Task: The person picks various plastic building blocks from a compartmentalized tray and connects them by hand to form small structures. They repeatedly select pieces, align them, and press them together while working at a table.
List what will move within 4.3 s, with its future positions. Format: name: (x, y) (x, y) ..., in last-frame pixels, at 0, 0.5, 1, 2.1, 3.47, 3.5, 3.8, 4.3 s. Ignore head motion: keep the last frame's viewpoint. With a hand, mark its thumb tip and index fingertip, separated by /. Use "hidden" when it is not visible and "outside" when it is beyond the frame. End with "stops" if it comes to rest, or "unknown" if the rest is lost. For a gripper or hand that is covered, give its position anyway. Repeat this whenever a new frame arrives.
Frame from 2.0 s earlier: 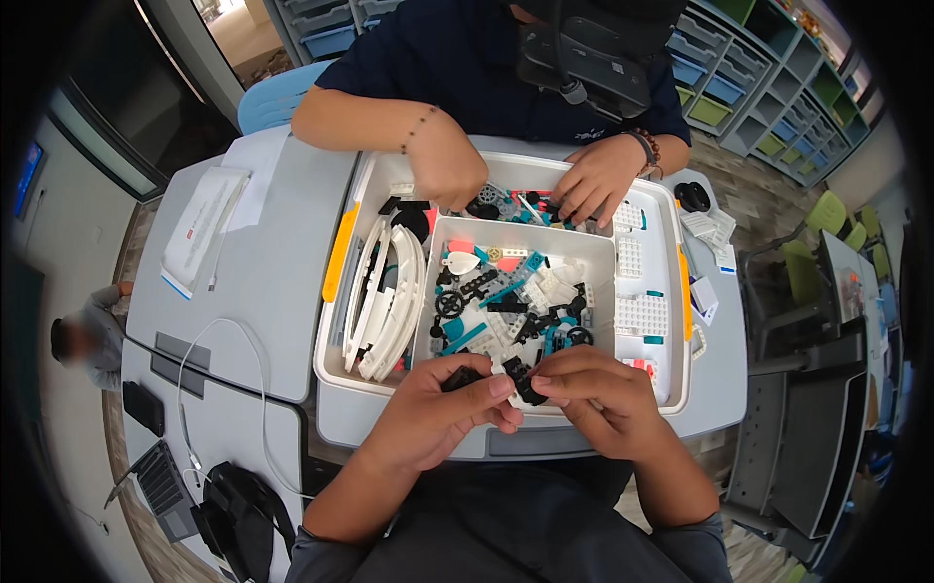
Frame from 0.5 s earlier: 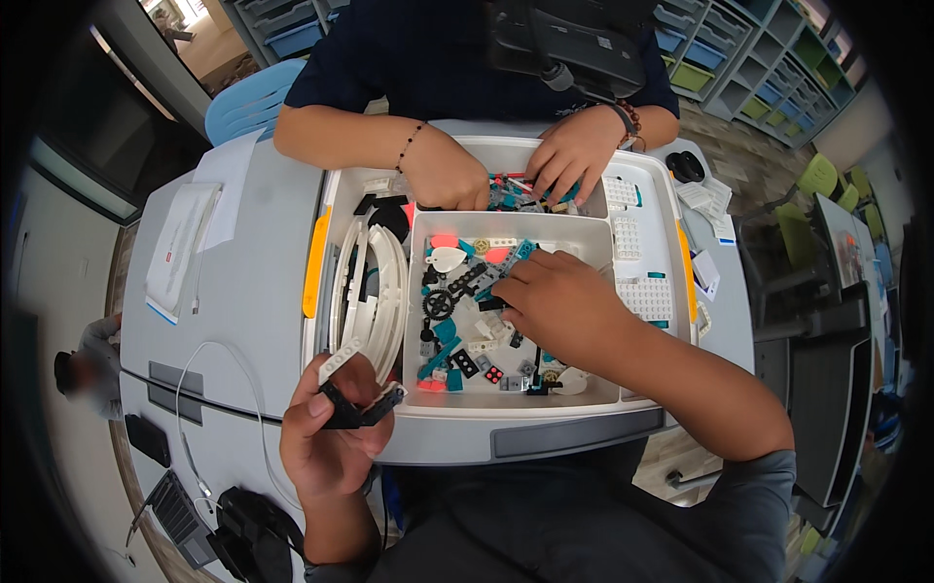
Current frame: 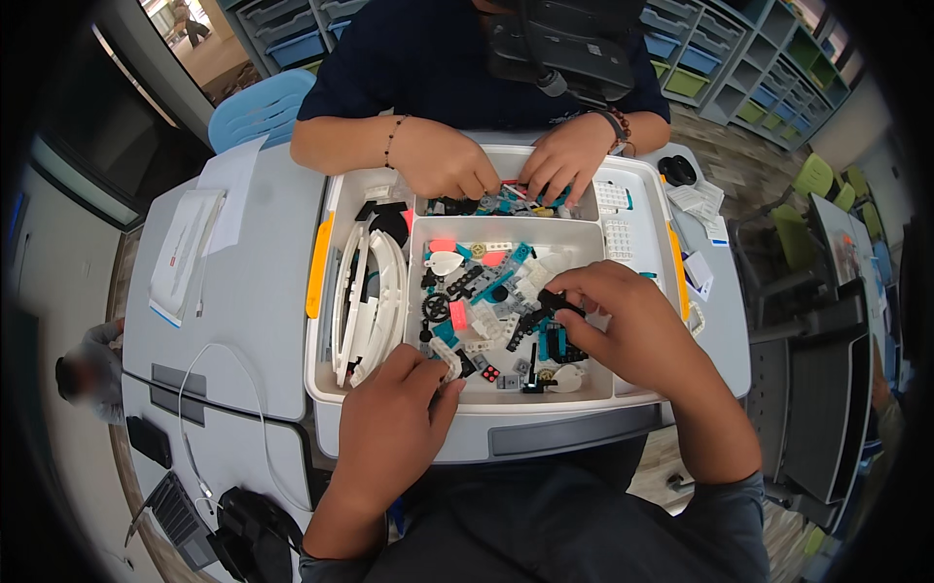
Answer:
black brick stack: (397, 387) (444, 370) (485, 354) (507, 442) (386, 401) (381, 402) (416, 406) (441, 443)
small black brick: (558, 303) (663, 335) (603, 350) (554, 444) hidden hidden hidden hidden
small black plate: hidden hidden hidden hidden (452, 303) (450, 314) (453, 383) (485, 427)
left hand: (459, 386)/(441, 376) (515, 343)/(499, 329) (532, 353)/(523, 341) (543, 465)/(533, 448) (403, 406)/(405, 401) (403, 406)/(405, 402) (442, 412)/(438, 408) (470, 449)/(460, 439)
right hand: (570, 319)/(561, 293) (655, 360)/(667, 319) (606, 378)/(608, 350) (571, 459)/(570, 441) (463, 318)/(462, 299) (461, 334)/(462, 311) (465, 409)/(468, 388) (497, 451)/(504, 433)

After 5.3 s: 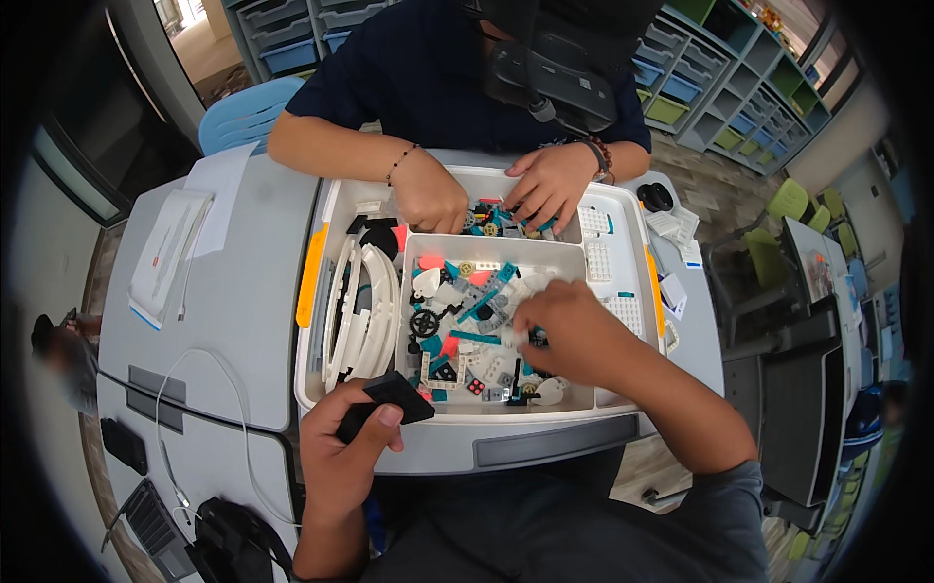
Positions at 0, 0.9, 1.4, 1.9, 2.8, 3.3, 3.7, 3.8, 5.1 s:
black brick stack: (385, 404) (373, 403) (354, 394) (308, 410) (333, 372) (325, 382) (307, 377) stops
white beam: hidden hidden hidden (493, 320) (470, 294) (455, 275) hidden hidden hidden
white and gray beam stack: hidden hidden hidden hidden hidden (379, 340) hidden hidden (388, 357)
left hand: (392, 407)/(392, 406) (373, 404)/(377, 401) (336, 392)/(357, 380) (287, 409)/(313, 397) (351, 362)/(325, 356) (340, 363)/(319, 367) (333, 364)/(308, 365) stops
right hand: (525, 350)/(525, 333) (507, 346)/(492, 335) (495, 337)/(497, 322) (523, 320)/(511, 309) (394, 337)/(362, 320) (455, 260)/(428, 253) (374, 366)/(387, 323) (374, 364)/(386, 325) (388, 353)/(393, 335)

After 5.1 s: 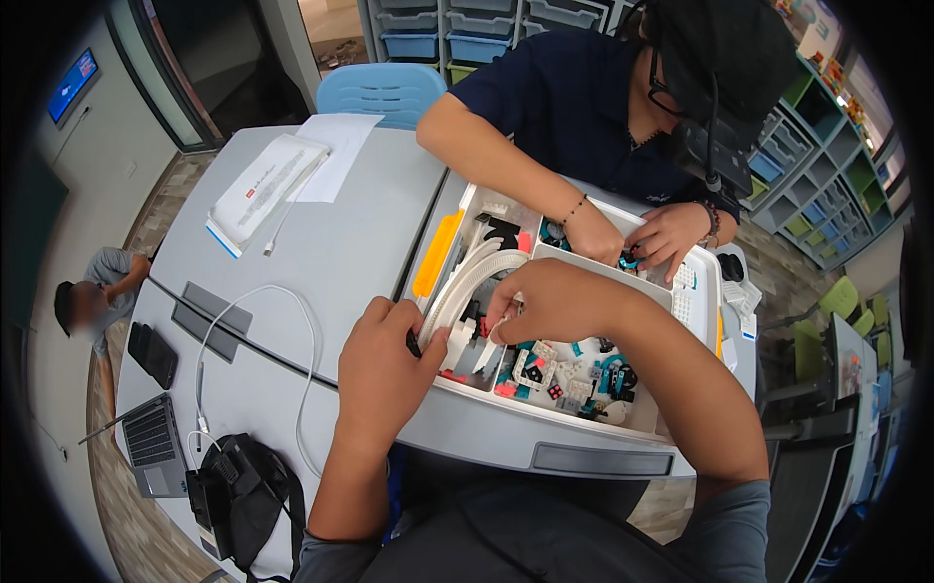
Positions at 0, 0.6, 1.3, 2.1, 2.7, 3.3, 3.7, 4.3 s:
black brick stack: (413, 344) (528, 410) (577, 443) (599, 451) (613, 455) hidden hidden hidden
white and gray beam stack: (493, 344) (590, 426) (621, 445) (606, 427) (640, 460) (622, 513) (633, 497) (641, 497)
gray studded beam: hidden hidden (651, 446) (721, 415) (724, 432) stops
left hand: (441, 337)/(416, 335) (578, 439)/(579, 409) (616, 460)/(621, 432) (615, 447)/(617, 415) (641, 465)/(647, 453) (595, 505)/(612, 491) (620, 482)/(628, 472) (625, 485)/(631, 478)
right hand: (500, 339)/(503, 326) (596, 406)/(579, 378) (650, 475)/(656, 449) (714, 436)/(723, 416) (734, 452)/(736, 408) (640, 467)/(630, 417) (638, 454)/(622, 428) (646, 463)/(649, 451)

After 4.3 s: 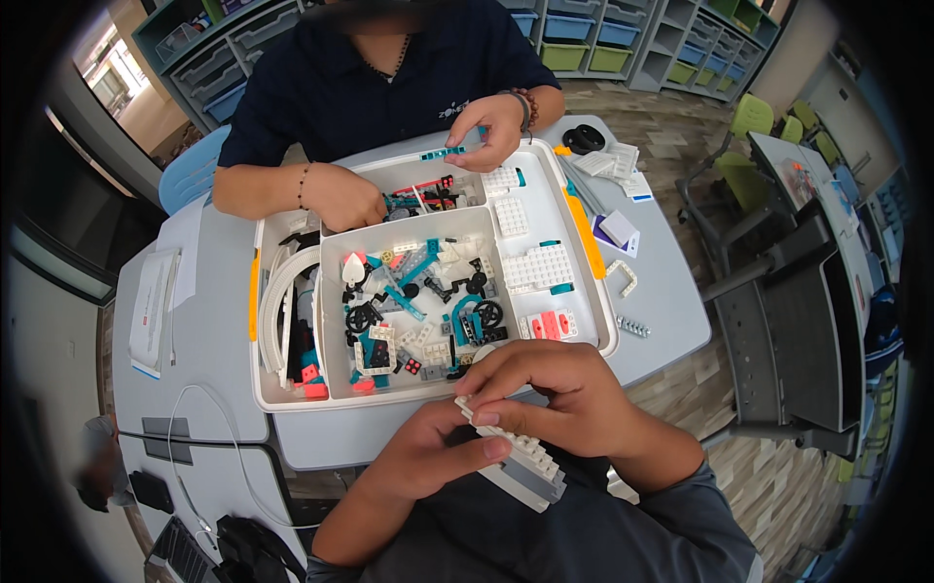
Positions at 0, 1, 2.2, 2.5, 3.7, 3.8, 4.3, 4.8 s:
black brick stack: hidden (463, 443) (453, 425) (454, 421) (457, 432) (458, 433) (426, 463) hidden
white and gray beam stack: (517, 456) (497, 421) (503, 429) (505, 421) (501, 430) (500, 431) (480, 462) (334, 426)
gray studded beam: (632, 326) (629, 324) (500, 401) (506, 391) (504, 410) (503, 409) (496, 451) (333, 406)
left hand: (496, 446)/(510, 433) (466, 404)/(493, 392) (497, 421)/(498, 408) (502, 417)/(502, 407) (509, 433)/(502, 422) (510, 433)/(501, 422) (477, 470)/(476, 454) (314, 426)/(320, 392)
right hand: (487, 421)/(484, 407) (627, 334)/(632, 314) (544, 406)/(506, 385) (535, 408)/(513, 381) (545, 434)/(525, 409) (543, 433)/(521, 410) (577, 437)/(549, 405) (444, 279)/(437, 272)

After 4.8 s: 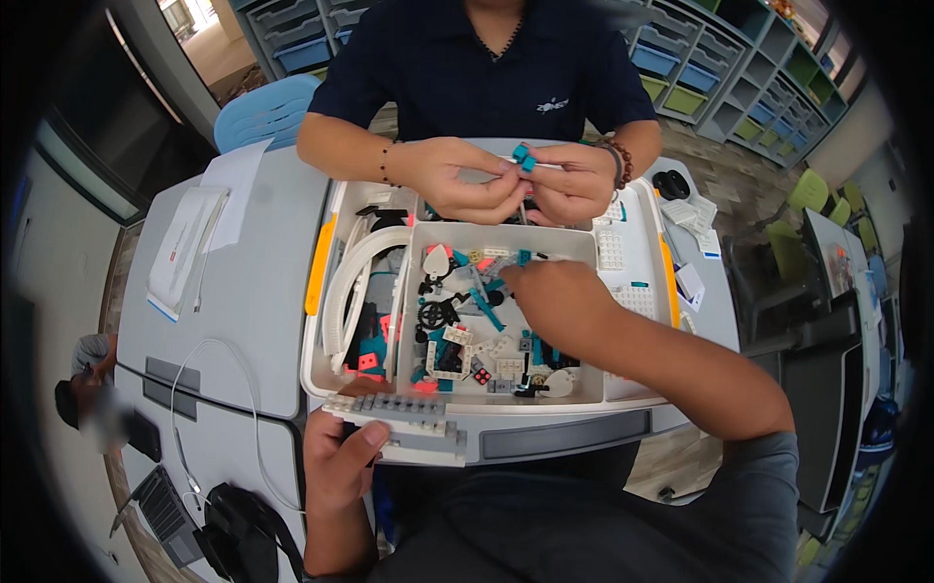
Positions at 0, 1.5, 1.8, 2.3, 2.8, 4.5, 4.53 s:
white and gray beam stack: (401, 430) (477, 455) (479, 450) (489, 439) (487, 440) (331, 435) (329, 435)
gray studded beam: hidden (482, 430) (476, 418) (486, 407) (485, 410) (303, 405) (302, 405)
left hand: (382, 427)/(389, 390) (478, 447)/(483, 419) (472, 433)/(481, 408) (489, 422)/(497, 401) (487, 429)/(493, 406) (272, 429)/(304, 391) (271, 427)/(303, 390)
right hand: (529, 294)/(521, 285) (529, 448)/(511, 417) (520, 483)/(507, 410) (517, 469)/(515, 398) (512, 476)/(512, 404) (595, 301)/(597, 289) (587, 302)/(588, 289)

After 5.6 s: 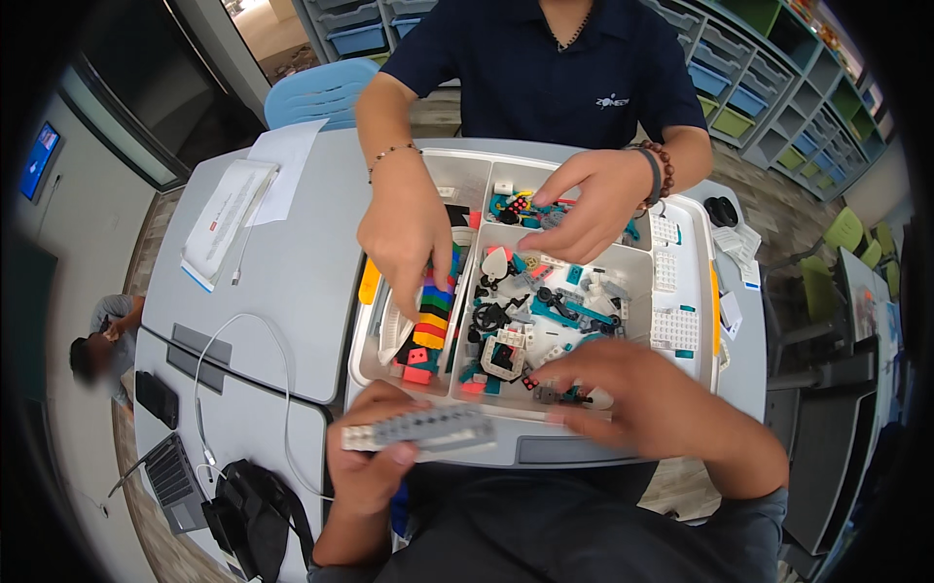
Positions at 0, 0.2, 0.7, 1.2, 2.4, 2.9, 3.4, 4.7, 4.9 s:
black brick stack: hidden hidden (462, 426) (478, 442) (475, 389) (551, 375) (511, 428) (465, 430) (359, 391)
white and gray beam stack: (420, 433) (491, 445) (775, 361) (748, 391) stops
gray studded beam: (426, 424) (505, 433) hidden hidden hidden hidden hidden hidden hidden
rainbow brick stack: (436, 303) (436, 303) (436, 303) (436, 303) (563, 284) (690, 359) (669, 436) (574, 431) (436, 328)
left hand: (412, 453)/(415, 398) (488, 456)/(495, 406) (472, 443)/(461, 367) (485, 454)/(469, 395) (474, 396)/(475, 366) (560, 393)/(565, 346) (534, 452)/(523, 396) (496, 437)/(496, 406) (403, 379)/(381, 360)
right hand: (557, 422)/(551, 378) (546, 484)/(537, 423) (765, 385)/(770, 384) (762, 408)/(785, 389) (571, 296)/(574, 251) (725, 329)/(702, 332) (690, 424)/(696, 390) (620, 442)/(623, 388) (622, 429)/(629, 368)

